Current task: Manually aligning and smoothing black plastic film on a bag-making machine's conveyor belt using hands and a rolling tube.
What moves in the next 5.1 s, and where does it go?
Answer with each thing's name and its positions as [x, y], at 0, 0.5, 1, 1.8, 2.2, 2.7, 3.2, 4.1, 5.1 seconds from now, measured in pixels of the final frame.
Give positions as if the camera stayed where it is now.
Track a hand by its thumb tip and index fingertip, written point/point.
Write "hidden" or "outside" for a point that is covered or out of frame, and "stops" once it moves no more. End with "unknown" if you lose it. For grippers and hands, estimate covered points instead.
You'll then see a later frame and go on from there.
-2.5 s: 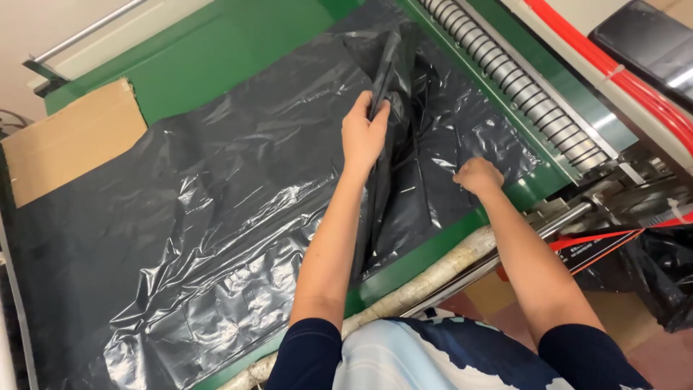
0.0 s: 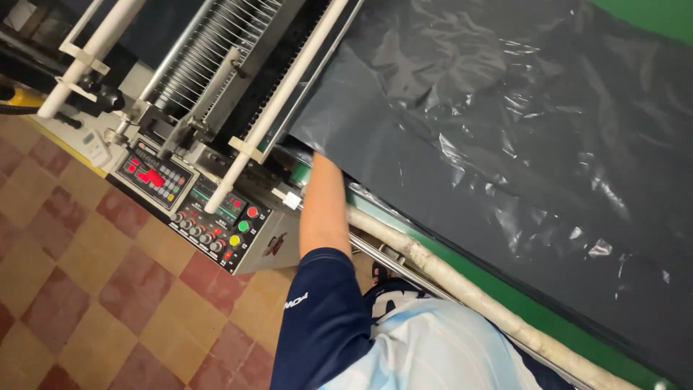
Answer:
black plastic bag: [509, 141] [496, 157] [524, 177] stops
left hand: [353, 141]/[358, 131] [302, 117]/[304, 131] [342, 162]/[314, 166] [495, 93]/[493, 63] [500, 45]/[490, 23] [416, 129]/[411, 101] [397, 166]/[386, 136] [387, 152]/[362, 131] [514, 294]/[521, 281]

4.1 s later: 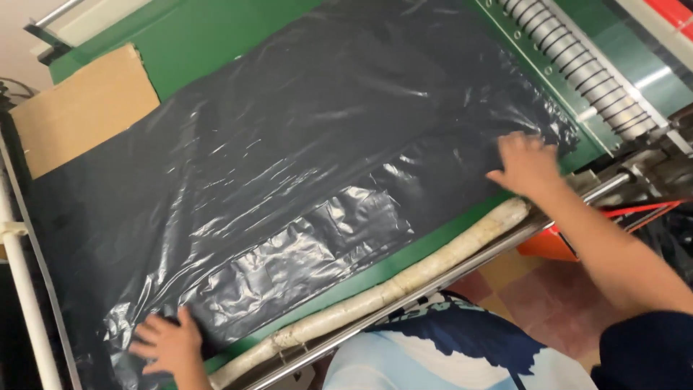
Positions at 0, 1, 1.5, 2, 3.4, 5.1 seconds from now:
white wrapped tube with red writing: [379, 296] [379, 296] [377, 287] [325, 184] [489, 137] [343, 238]
left hand: [183, 309]/[153, 319] [368, 263]/[360, 251] [372, 253]/[370, 245] [244, 277]/[245, 283] [152, 302]/[120, 308] outside
right hand: [488, 177]/[504, 143] [450, 272]/[435, 256] [445, 265]/[432, 250] [412, 216]/[397, 197] [483, 177]/[497, 145] [355, 285]/[339, 258]

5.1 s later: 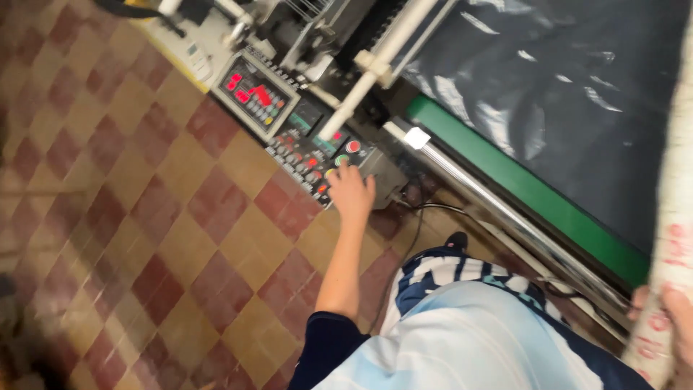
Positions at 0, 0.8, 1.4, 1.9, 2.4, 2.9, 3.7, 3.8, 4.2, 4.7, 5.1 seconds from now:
white wrapped tube with red writing: [671, 238] [645, 141] outside outside outside [581, 161] outside outside outside outside outside
left hand: [370, 179]/[353, 174] [619, 36]/[594, 42] outside outside [685, 159]/outside [503, 67]/[504, 36] [678, 36]/outside outside/[680, 10] outside outside outside
right hand: [667, 296]/[685, 257] [653, 246]/[672, 197] outside outside outside [620, 274]/[609, 219] outside outside outside outside outside

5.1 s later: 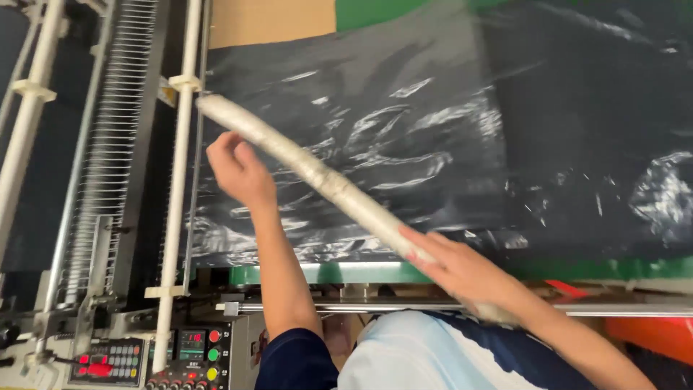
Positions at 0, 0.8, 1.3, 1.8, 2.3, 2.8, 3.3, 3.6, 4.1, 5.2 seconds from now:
white wrapped tube with red writing: [352, 203] [612, 183] [400, 191] [452, 177] [612, 188] [514, 171] [341, 221] [422, 184] [463, 181] [286, 217]
black plastic bag: [357, 141] [450, 141] [445, 144] [445, 144] hidden hidden hidden hidden hidden hidden
black plastic bag: hidden hidden hidden [390, 151] [448, 147] [433, 151] [433, 151] [433, 151] [433, 151] hidden
left hand: [244, 143]/[241, 136] [383, 183]/[364, 155] [291, 161]/[274, 144] [299, 157]/[282, 148] [359, 163]/[335, 144] [317, 157]/[304, 143] [254, 181]/[242, 166] [299, 181]/[294, 174] [318, 186]/[318, 184] [245, 191]/[237, 181]
right hand: [432, 253]/[415, 221] [616, 231]/[629, 196] [449, 238]/[440, 199] [476, 223]/[475, 191] [604, 216]/[624, 188] [525, 211]/[533, 178] [410, 274]/[388, 244] [447, 255]/[445, 210] [475, 242]/[484, 199] [332, 259]/[322, 231]

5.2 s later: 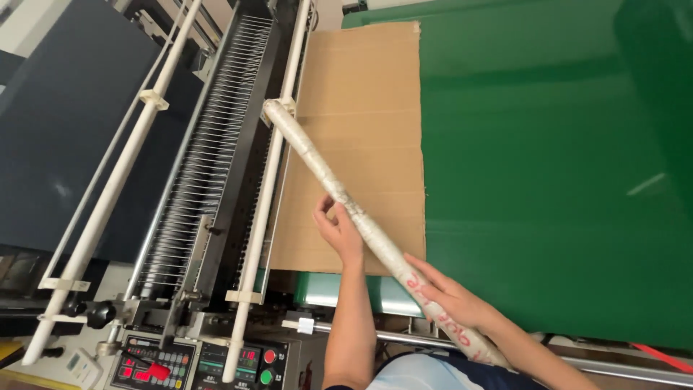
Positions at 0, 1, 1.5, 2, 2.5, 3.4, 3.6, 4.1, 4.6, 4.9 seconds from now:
white wrapped tube with red writing: [374, 236] outside outside [564, 236] [391, 280] outside outside [529, 222] [474, 229] outside
black plastic bag: hidden [534, 196] [542, 200] [548, 190] [548, 190] hidden hidden hidden hidden hidden
black plastic bag: hidden hidden hidden hidden hidden [547, 203] [550, 198] [552, 186] [552, 186] hidden
black plastic bag: hidden hidden hidden hidden hidden hidden hidden hidden [476, 165] [563, 195]
left hand: [338, 205]/[330, 196] [522, 222]/[499, 191] [664, 338]/[665, 292] [448, 206]/[433, 183] [297, 218]/[278, 206] [430, 192]/[405, 175] [435, 194]/[411, 175] [358, 177]/[348, 161] [359, 178]/[351, 171] [421, 183]/[401, 166]
right hand: [421, 285]/[408, 256] outside outside [610, 293]/[594, 254] [458, 323]/[429, 295] outside outside [579, 287]/[566, 245] [514, 278]/[497, 245] outside

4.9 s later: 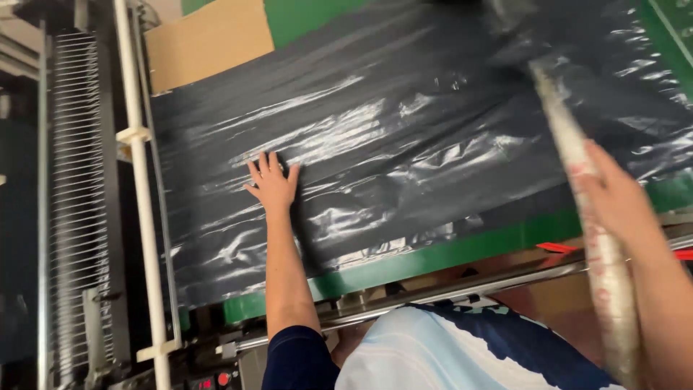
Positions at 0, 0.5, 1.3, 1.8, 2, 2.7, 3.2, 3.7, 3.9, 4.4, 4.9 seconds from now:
white wrapped tube with red writing: [590, 200] [516, 170] [305, 232] [629, 164] [588, 151] [300, 238] [496, 195] [546, 183] [548, 173] [309, 236] [531, 171]
black plastic bag: [395, 146] [405, 144] [476, 124] hidden hidden hidden hidden hidden hidden hidden hidden
black plastic bag: hidden hidden [277, 169] [398, 145] [395, 145] [381, 148] hidden hidden hidden hidden hidden
black plastic bag: hidden hidden hidden hidden hidden hidden [326, 158] [398, 150] [398, 145] [381, 156] [381, 156]
left hand: [295, 166]/[272, 155] [332, 162]/[305, 147] [156, 205]/[143, 191] [322, 163]/[298, 150] [332, 165]/[307, 151] [193, 213]/[171, 202] [264, 180]/[245, 175] [360, 172]/[334, 151] [366, 176]/[340, 152] [210, 198]/[199, 186] [275, 174]/[252, 167]
right hand: [578, 177]/[584, 146] [522, 179]/[525, 155] [382, 265]/[351, 240] [630, 166]/[635, 135] [590, 166]/[596, 135] [373, 271]/[346, 245] [503, 215]/[502, 183] [569, 234]/[573, 194] [560, 194]/[562, 164] [384, 266]/[356, 237] [543, 196]/[545, 165]

